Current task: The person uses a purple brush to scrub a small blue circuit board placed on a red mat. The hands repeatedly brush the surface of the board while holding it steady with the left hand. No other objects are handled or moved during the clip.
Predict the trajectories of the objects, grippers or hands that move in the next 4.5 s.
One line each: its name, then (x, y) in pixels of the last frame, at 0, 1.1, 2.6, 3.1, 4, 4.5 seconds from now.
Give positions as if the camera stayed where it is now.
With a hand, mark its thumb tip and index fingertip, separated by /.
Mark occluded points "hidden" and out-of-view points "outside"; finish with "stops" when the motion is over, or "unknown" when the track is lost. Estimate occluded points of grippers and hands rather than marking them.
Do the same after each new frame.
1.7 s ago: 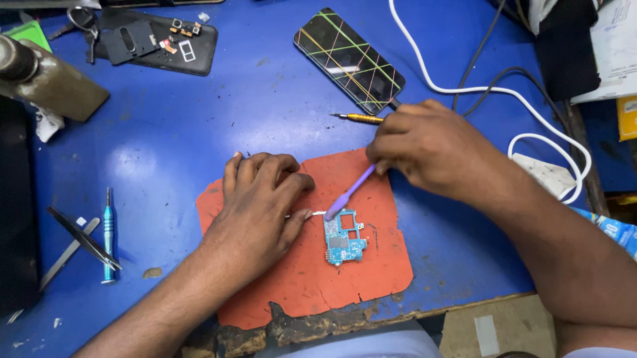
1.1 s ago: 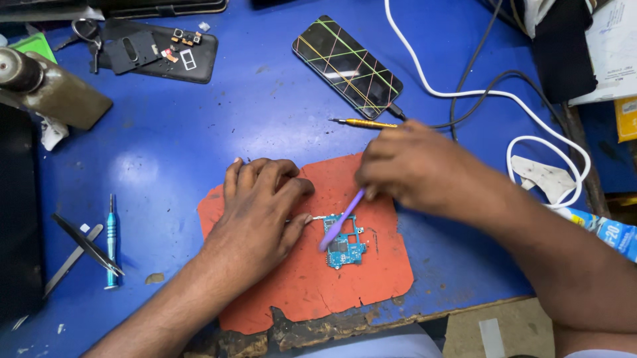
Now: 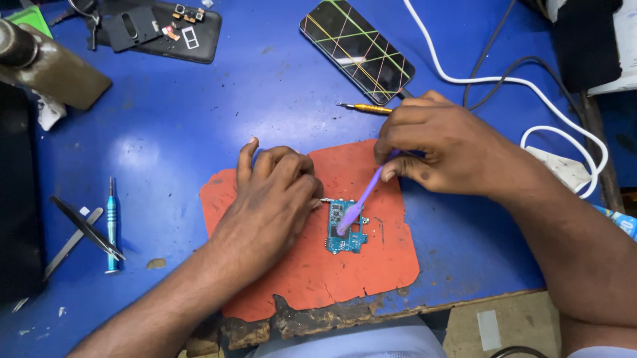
purple brush: (362, 199) (350, 208) (354, 187) (341, 222) (343, 202) (350, 203)
right hand: (383, 181)/(382, 160) (380, 175)/(370, 169) (383, 162)/(377, 160) (383, 177)/(371, 180) (390, 169)/(375, 170) (390, 177)/(370, 175)

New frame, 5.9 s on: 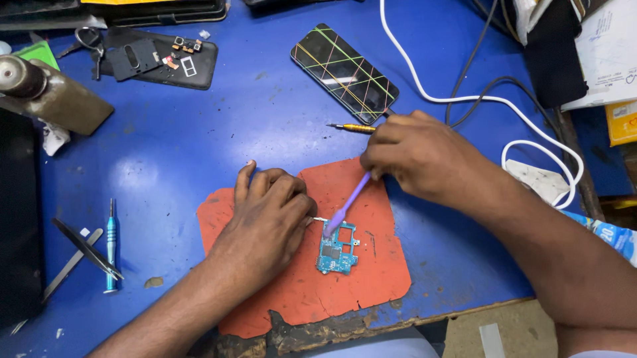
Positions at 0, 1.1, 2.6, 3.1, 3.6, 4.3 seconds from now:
purple brush: (348, 204) (341, 219) (343, 216) (337, 223) (344, 219) (347, 211)
right hand: (376, 180)/(367, 178) (386, 186)/(364, 186) (375, 187)/(360, 187) (377, 187)/(364, 187) (382, 191)/(361, 190) (378, 184)/(365, 186)

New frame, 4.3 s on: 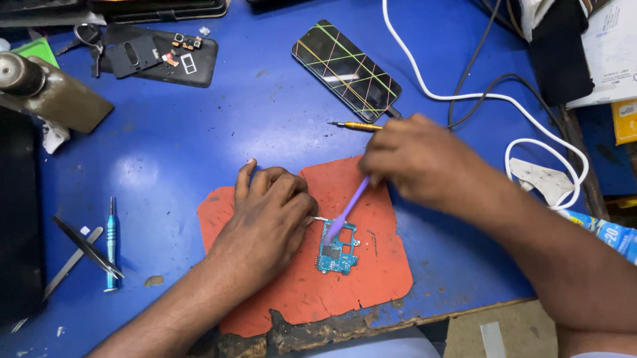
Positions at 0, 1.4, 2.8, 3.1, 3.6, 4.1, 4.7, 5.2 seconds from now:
purple brush: (347, 210) (349, 202) (344, 216) (345, 208) (340, 226) (338, 216) (344, 203) (335, 235)
right hand: (379, 183)/(366, 184) (379, 179)/(372, 176) (380, 186)/(368, 185) (371, 184)/(362, 183) (379, 193)/(367, 193) (376, 186)/(358, 182) (374, 177)/(362, 178) (373, 201)/(359, 197)

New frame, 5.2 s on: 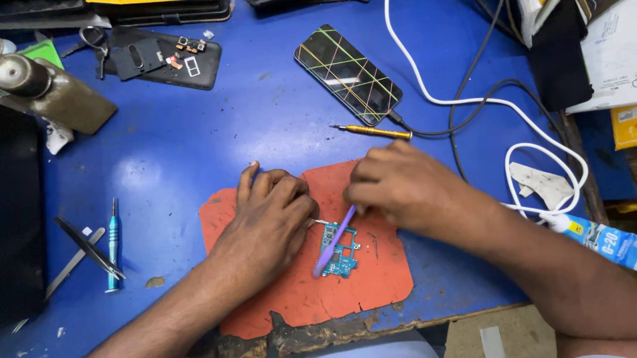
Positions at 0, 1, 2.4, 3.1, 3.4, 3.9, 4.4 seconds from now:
purple brush: (336, 238) (337, 230) (350, 210) (349, 204) (346, 212) (338, 229) (348, 205)
right hand: (374, 204)/(361, 199) (376, 190)/(362, 190) (379, 181)/(367, 186) (381, 180)/(372, 178) (377, 186)/(368, 189) (376, 192)/(364, 189) (376, 180)/(367, 182)

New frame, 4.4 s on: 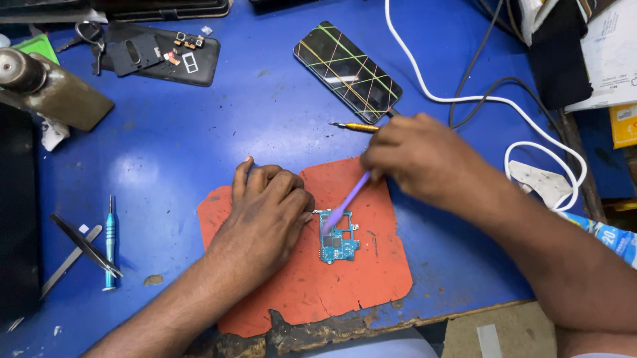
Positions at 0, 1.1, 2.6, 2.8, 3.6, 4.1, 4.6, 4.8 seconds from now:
purple brush: (347, 202) (337, 211) (348, 200) (334, 228) (347, 207) (336, 238) (347, 197) (335, 230)
right hand: (376, 176)/(366, 178) (375, 180)/(361, 174) (379, 177)/(368, 175) (376, 188)/(365, 187) (381, 181)/(369, 176) (377, 192)/(366, 193) (370, 169)/(360, 169) (374, 198)/(361, 193)

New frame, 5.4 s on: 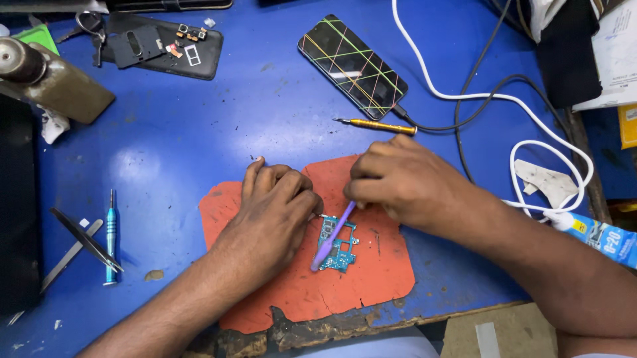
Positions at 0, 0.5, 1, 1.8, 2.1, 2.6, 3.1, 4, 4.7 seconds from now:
purple brush: (334, 234) (349, 199) (334, 237) (348, 196) (343, 200) (334, 230) (348, 205) (339, 227) (345, 216)
right hand: (372, 191)/(363, 192) (380, 173)/(370, 173) (372, 197)/(363, 194) (376, 173)/(364, 172) (380, 175)/(366, 176) (375, 193)/(362, 190) (381, 179)/(368, 180) (383, 195)/(368, 193) (377, 192)/(368, 190)

